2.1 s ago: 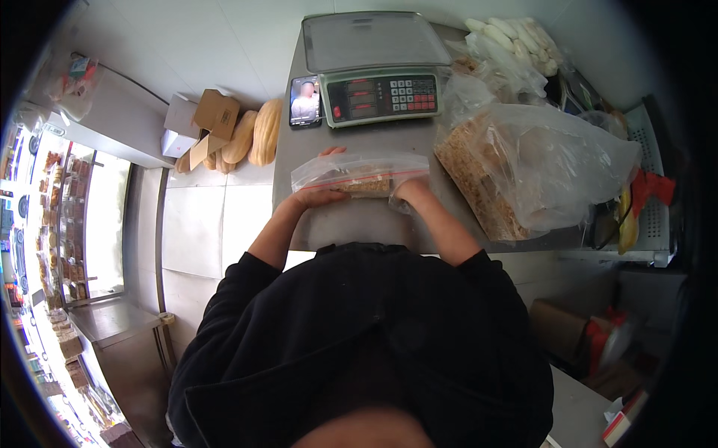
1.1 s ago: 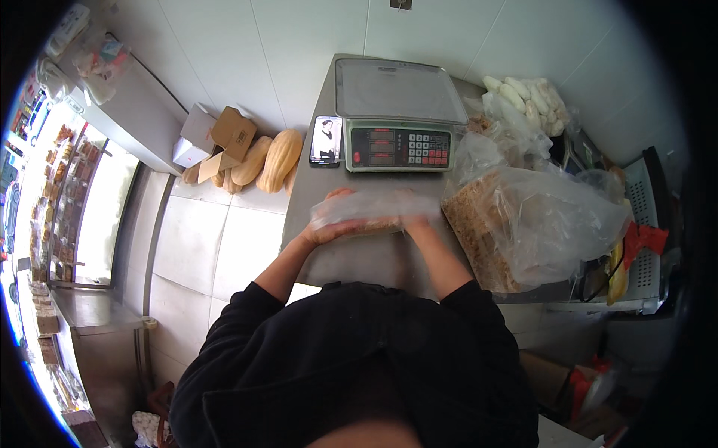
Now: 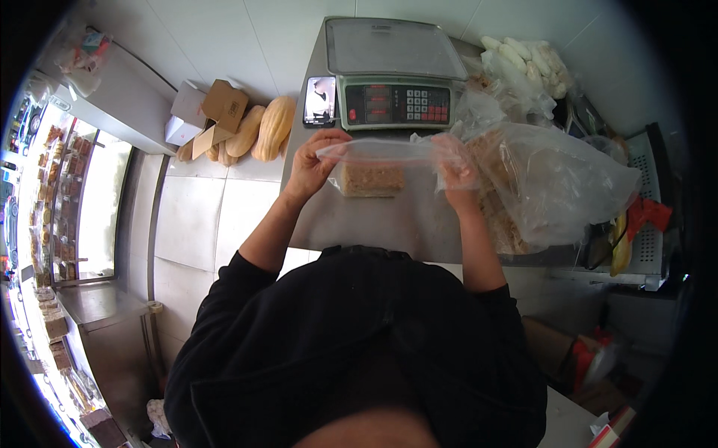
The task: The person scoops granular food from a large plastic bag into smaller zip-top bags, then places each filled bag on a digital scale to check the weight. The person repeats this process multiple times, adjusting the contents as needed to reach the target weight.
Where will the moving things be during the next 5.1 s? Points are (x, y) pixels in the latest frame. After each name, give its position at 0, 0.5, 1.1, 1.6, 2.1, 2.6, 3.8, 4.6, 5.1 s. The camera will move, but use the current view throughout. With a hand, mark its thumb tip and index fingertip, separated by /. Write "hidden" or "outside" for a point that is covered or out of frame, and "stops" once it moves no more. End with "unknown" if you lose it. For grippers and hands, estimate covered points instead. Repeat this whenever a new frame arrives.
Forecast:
large clear plastic bag of grain bars: (547, 186) (547, 186) (547, 186) (547, 186) (536, 182) (539, 189) (519, 185) (527, 190) (540, 189)
left hand: (345, 151)/(349, 145) (351, 170)/(357, 154) (459, 263)/(478, 261) (455, 264)/(476, 265) (451, 249)/(467, 249) (458, 260)/(474, 260) (438, 259)/(452, 258) (440, 265)/(449, 266) (479, 212)/(488, 193)
right hand: (439, 156)/(435, 141) (454, 159)/(464, 127) (519, 199)/(525, 119) (632, 238)/(631, 227) (549, 164)/(551, 162) (528, 193)/(531, 181) (513, 179)/(518, 169) (519, 195)/(525, 182) (523, 205)/(529, 190)

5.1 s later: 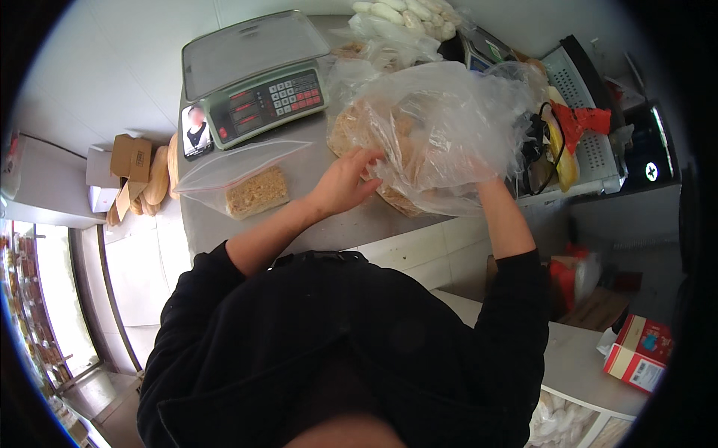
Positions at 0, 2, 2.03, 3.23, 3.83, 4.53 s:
large clear plastic bag of grain bars: (426, 139) (437, 138) (437, 138) (456, 149) (450, 148) (434, 136)
left hand: (375, 184)/(378, 161) (417, 176)/(423, 143) (416, 176)/(423, 142) (373, 180)/(393, 172) (388, 151)/(386, 96) (392, 200)/(404, 177)
right hand: (430, 158)/(434, 140) (414, 184)/(411, 132) (415, 183)/(413, 133) (443, 172)/(447, 134) (438, 172)/(436, 139) (409, 123)/(406, 108)

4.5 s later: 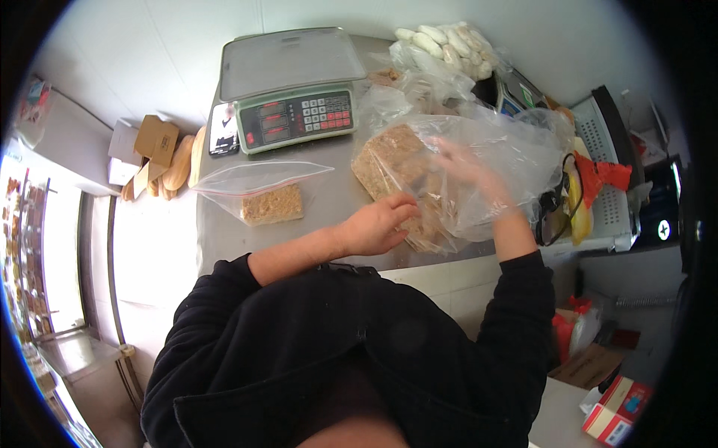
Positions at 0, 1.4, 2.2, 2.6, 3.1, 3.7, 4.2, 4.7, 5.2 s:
left hand: (403, 234)/(419, 214) (507, 246)/(509, 229) (486, 311)/(490, 301) (474, 325)/(481, 321) (479, 295)/(471, 280) (450, 268)/(446, 247) (399, 241)/(393, 236) (398, 236)/(394, 231) (391, 224)/(385, 218)
right hand: (433, 160)/(432, 144) (540, 275)/(532, 248) (560, 249)/(559, 213) (553, 241)/(539, 200) (533, 240)/(519, 191) (455, 166)/(451, 157) (429, 151)/(425, 130) (396, 136)/(393, 128) (418, 150)/(411, 122)

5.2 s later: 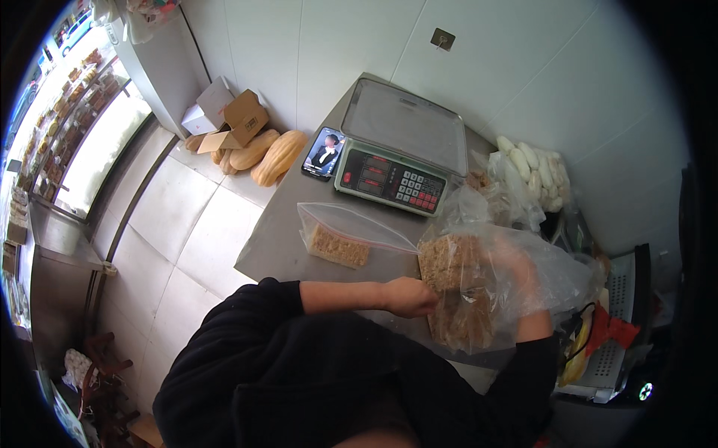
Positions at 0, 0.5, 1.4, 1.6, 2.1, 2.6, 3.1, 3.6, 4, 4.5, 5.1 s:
clear zip-top bag with grain bars: (346, 235) (346, 235) (346, 235) (346, 235) (346, 235) (346, 235) (346, 235) (346, 235) (355, 238) (362, 235) (342, 248)
block of golden grain bars: hidden hidden hidden hidden hidden hidden (514, 280) (500, 290) (556, 329) (567, 308) (369, 223)
left hand: (428, 310)/(425, 303) (445, 273)/(445, 254) (437, 272)/(439, 251) (441, 272)/(442, 252) (441, 271)/(441, 249) (441, 268)/(439, 249) (437, 280)/(441, 258) (416, 336)/(430, 331) (331, 240)/(345, 225) (326, 237)/(335, 237) (329, 247)/(334, 244)

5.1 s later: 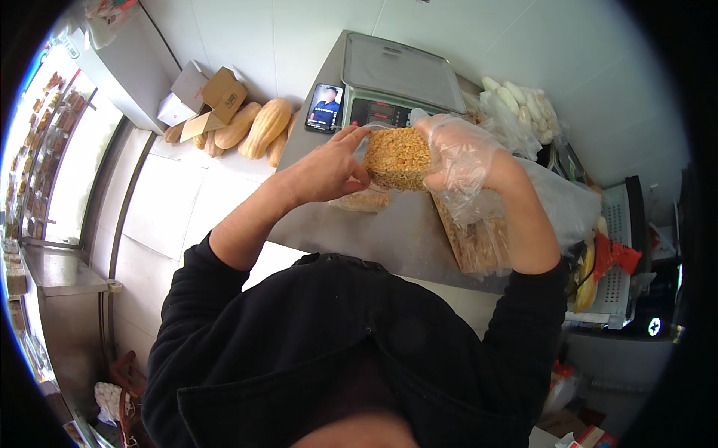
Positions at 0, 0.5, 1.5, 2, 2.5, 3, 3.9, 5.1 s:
clear zip-top bag with grain bars: (366, 193) (376, 180) (373, 188) (363, 195) (362, 185) (373, 183) (381, 170) (371, 158)
block of golden grain bars: (398, 158) (370, 150) (374, 168) (363, 195) (367, 183) (375, 176) (378, 168) (369, 156)
left hand: (361, 189)/(365, 185) (362, 192)/(365, 190) (366, 162)/(362, 149) (362, 155)/(361, 148) (360, 146)/(359, 146) (357, 144)/(355, 142) (372, 127)/(371, 122) (350, 163)/(342, 121)
right hand: (435, 176)/(426, 135) (395, 164)/(401, 155) (389, 186)/(379, 149) (388, 204)/(362, 174) (391, 189)/(378, 158) (405, 183)/(400, 195) (431, 166)/(423, 175) (427, 141)/(427, 144)

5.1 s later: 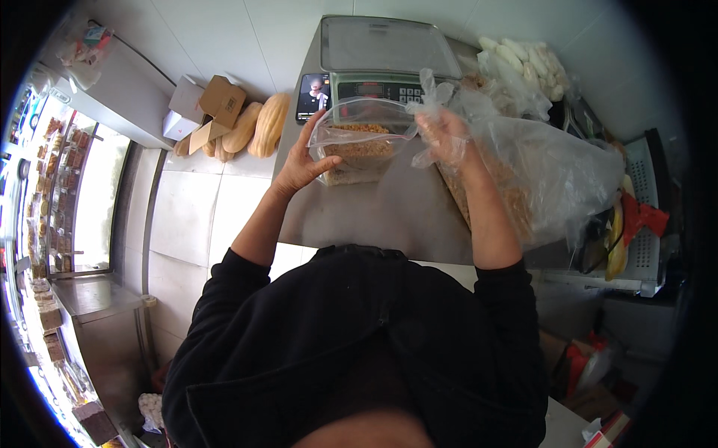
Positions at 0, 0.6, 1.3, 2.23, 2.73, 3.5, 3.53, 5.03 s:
clear zip-top bag with grain bars: (363, 143) (363, 122) (391, 23) (388, 10) (388, 10) (394, 15) (394, 19) (380, 171)
block of golden grain bars: (360, 141) (365, 124) (391, 22) (387, 10) (387, 10) (395, 19) (394, 21) (378, 171)
left hand: (339, 153)/(325, 111) (317, 85)/(326, 75) outside (454, 72)/(457, 66) (464, 97)/(467, 91) (404, 5)/outside outside (358, 156)/(359, 150)
right hand: (416, 115)/(420, 118) (422, 72)/(421, 69) outside (490, 5)/outside (529, 44)/(482, 10) (553, 96)/(544, 87) (563, 115)/(554, 110) (501, 174)/(498, 152)

